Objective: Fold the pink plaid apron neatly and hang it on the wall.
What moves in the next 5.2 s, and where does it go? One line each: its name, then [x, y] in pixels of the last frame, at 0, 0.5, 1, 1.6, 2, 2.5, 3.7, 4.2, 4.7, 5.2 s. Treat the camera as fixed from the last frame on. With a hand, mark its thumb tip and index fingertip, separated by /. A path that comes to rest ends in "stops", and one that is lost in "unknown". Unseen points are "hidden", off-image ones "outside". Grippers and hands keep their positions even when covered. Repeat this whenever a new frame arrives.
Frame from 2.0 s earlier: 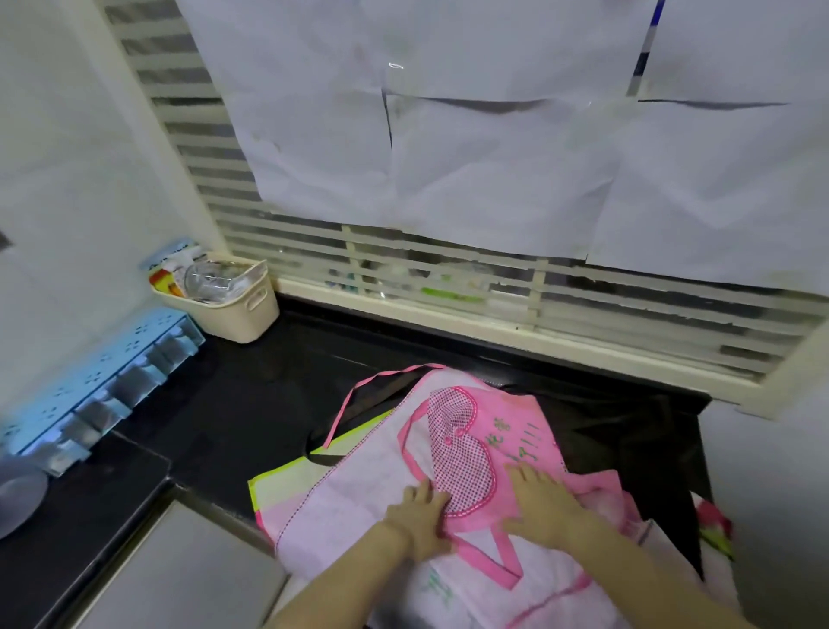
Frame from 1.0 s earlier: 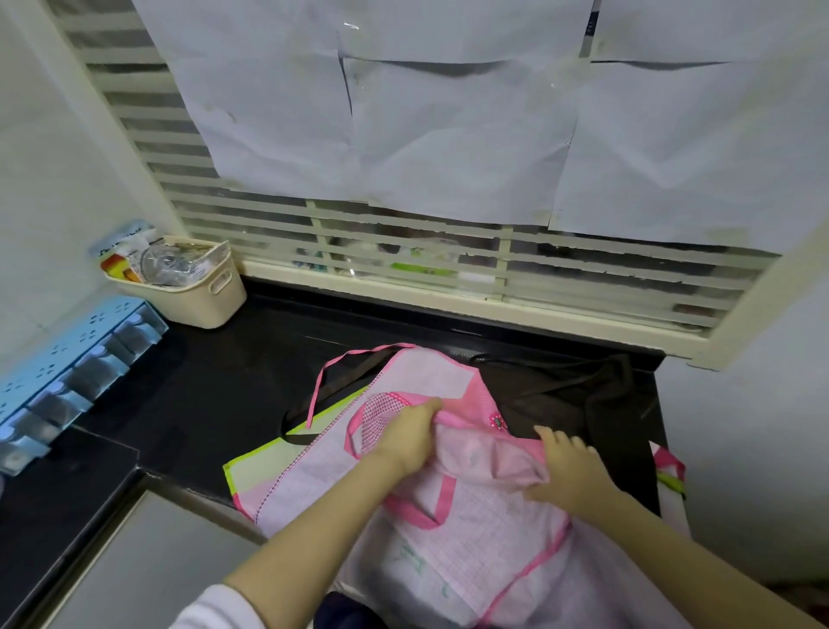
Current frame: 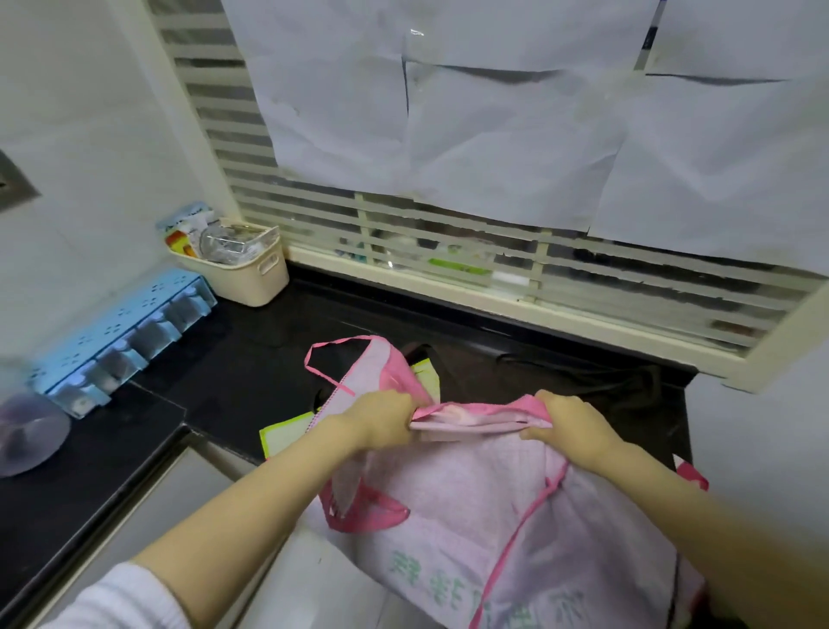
pink plaid apron: [473, 499] outside outside outside outside [397, 518] [440, 430] [505, 429] [503, 449] [491, 438]
left hand: [421, 432]/[417, 415] [308, 566]/[329, 558] outside outside outside [254, 381]/[259, 373] [430, 479]/[451, 438] [505, 466]/[518, 433] [487, 447]/[510, 425] [384, 445]/[381, 415]
right hand: [516, 431]/[535, 414] [421, 586]/[446, 557] [400, 621]/[392, 625] [418, 619]/[378, 619] [467, 519]/[452, 488] [536, 327]/[534, 327] [526, 480]/[551, 475] [651, 369]/[650, 372] [567, 459]/[540, 411] [475, 469]/[480, 435]

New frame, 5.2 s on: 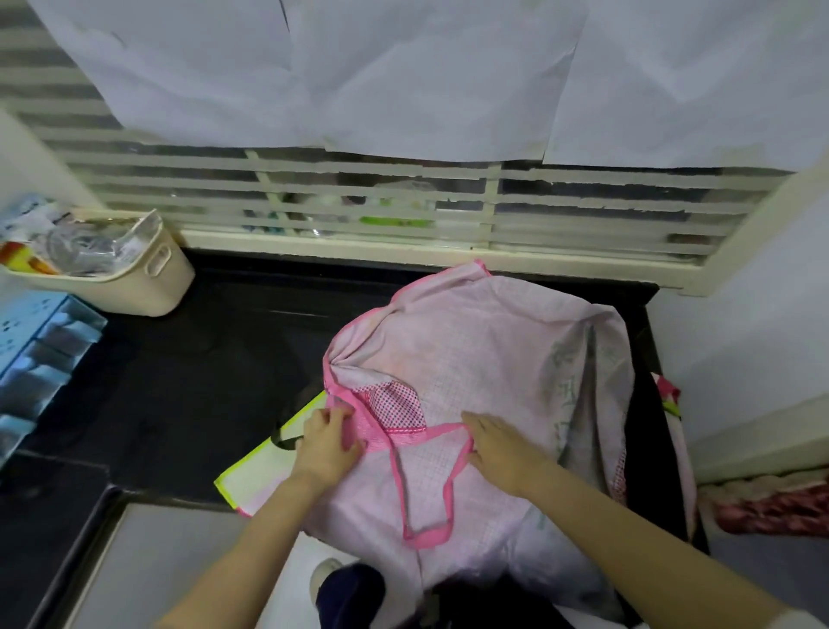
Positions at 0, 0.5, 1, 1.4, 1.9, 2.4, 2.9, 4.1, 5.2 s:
pink plaid apron: [473, 409] [463, 403] [435, 397] [431, 411] [425, 406] [482, 420] [503, 420] [432, 381] [427, 429]
left hand: [361, 446]/[349, 412] [375, 454]/[392, 446] [228, 364]/[239, 344] [402, 459]/[408, 426] [483, 465]/[489, 437] [602, 494]/[590, 444] [507, 438]/[511, 402] [412, 283]/[421, 255] [407, 391]/[399, 396]
right hand: [464, 447]/[461, 408] [404, 420]/[405, 430] [385, 421]/[391, 397] [465, 417]/[466, 399] [581, 468]/[591, 480] [761, 402]/[753, 377] [576, 431]/[568, 388] [486, 282]/[491, 259] [504, 383]/[479, 372]

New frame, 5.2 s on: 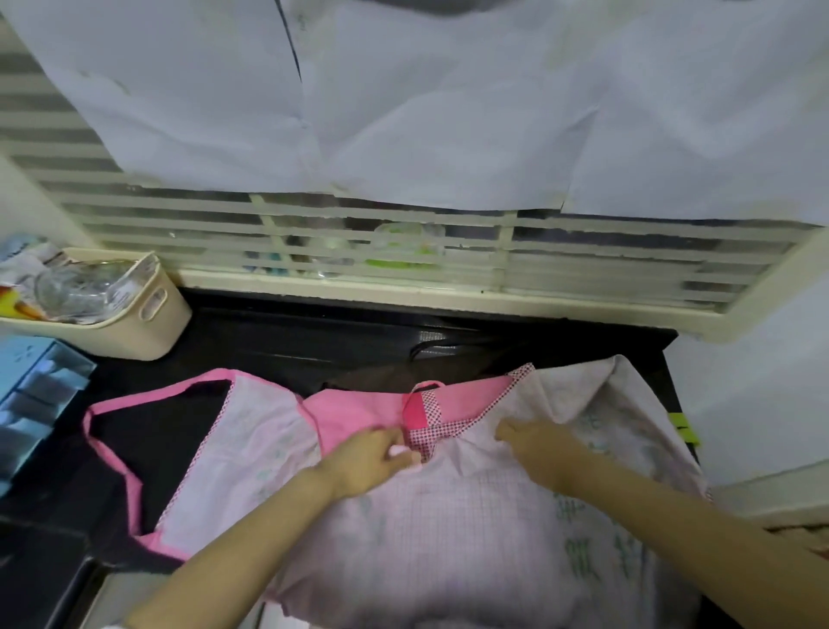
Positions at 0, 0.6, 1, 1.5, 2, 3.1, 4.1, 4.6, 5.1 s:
pink plaid apron: [440, 493] [430, 508] [436, 511] [448, 522] [447, 524] [469, 535] [439, 558] [441, 551] [472, 455]
left hand: [419, 452]/[409, 456] [368, 473]/[367, 444] [418, 477]/[402, 449] [449, 420]/[435, 434] [383, 601]/[357, 614] [403, 441]/[414, 439] [457, 601]/[456, 600] [430, 475]/[434, 442] [418, 356]/[420, 360]
right hand: [522, 440]/[494, 426] [490, 395]/[484, 389] [487, 478]/[482, 454] [513, 469]/[510, 469] [528, 466]/[527, 467] [631, 453]/[616, 427] outside [587, 510]/[594, 464] [638, 340]/[625, 335]

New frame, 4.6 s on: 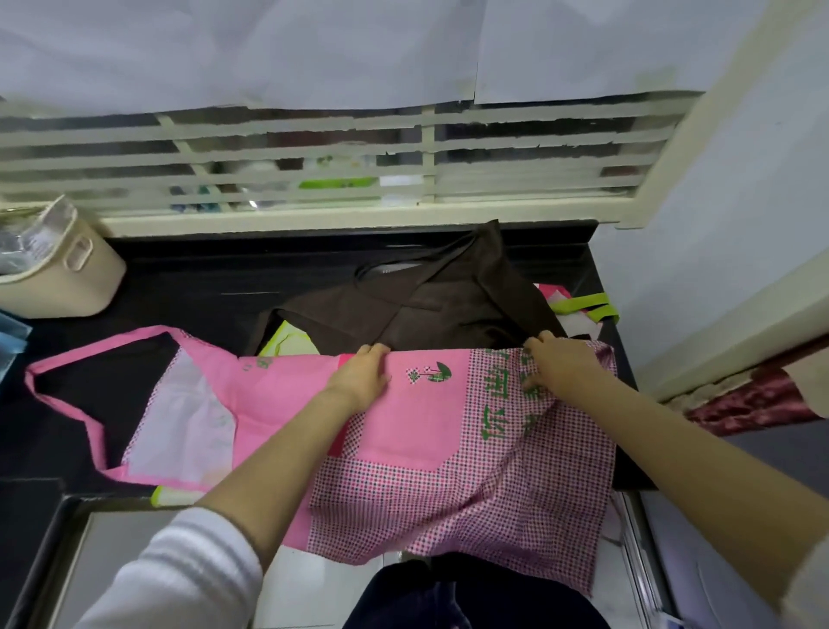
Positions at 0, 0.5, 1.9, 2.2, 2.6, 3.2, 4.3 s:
pink plaid apron: [402, 434] [418, 346] [421, 334] [425, 351] [413, 350] [402, 345] [406, 368]
left hand: [385, 373]/[386, 347] [358, 266]/[361, 270] [453, 393]/[462, 387] [464, 467]/[458, 418] [389, 421]/[393, 412] [478, 445]/[483, 408] [503, 465]/[501, 425]
right hand: [523, 378]/[528, 341] [553, 221]/[543, 219] [580, 355]/[564, 343] [546, 411]/[531, 385] [525, 409]/[515, 405] [524, 452]/[506, 425] [595, 433]/[584, 425]

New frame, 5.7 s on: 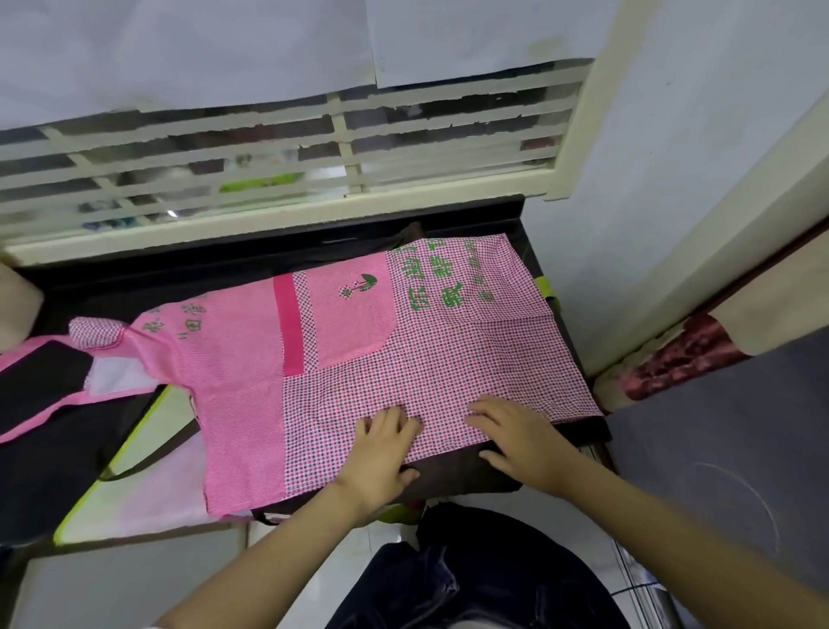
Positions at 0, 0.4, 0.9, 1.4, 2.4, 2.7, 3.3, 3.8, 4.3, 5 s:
pink plaid apron: [356, 363] [345, 355] [372, 363] [375, 363] [349, 357] [332, 352] [305, 355] [317, 362] stops
left hand: [420, 460]/[421, 416] [330, 501]/[352, 452] [393, 468]/[403, 434] [344, 435]/[331, 393] [141, 360]/[147, 365] [119, 360]/[106, 345] [78, 352]/[81, 336] [170, 405]/[175, 365] [144, 389]/[159, 372] [134, 418]/[141, 399]
right hand: [491, 462]/[473, 425] [476, 414]/[459, 393] [491, 407]/[474, 407] [409, 389]/[386, 361] [241, 344]/[231, 325] [210, 329]/[213, 307] [217, 332]/[208, 305] [179, 397]/[188, 368] [191, 399]/[202, 386] [175, 401]/[191, 401]

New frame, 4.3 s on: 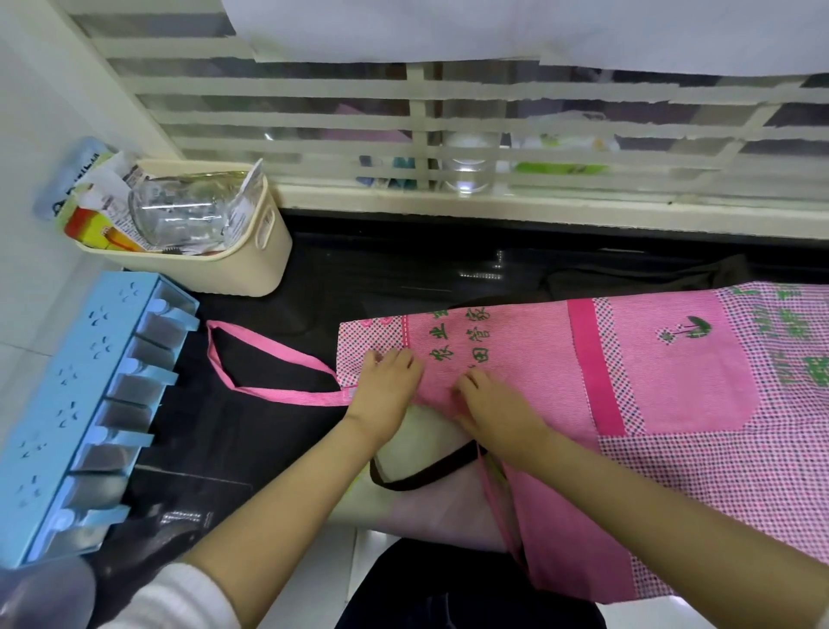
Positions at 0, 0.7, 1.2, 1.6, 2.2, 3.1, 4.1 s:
pink plaid apron: [628, 415] [624, 413] [621, 410] [633, 396] [661, 413] [673, 425] [696, 437]
left hand: [405, 379]/[417, 363] [388, 407]/[401, 390] [411, 384]/[401, 351] [405, 379]/[400, 342] [528, 474]/[495, 437] outside [611, 549]/[617, 506]
right hand: [457, 406]/[459, 391] [441, 405]/[445, 403] [453, 407]/[447, 356] [501, 356]/[485, 317] [656, 501]/[635, 454] [637, 557]/[595, 499] [770, 530]/[729, 507]

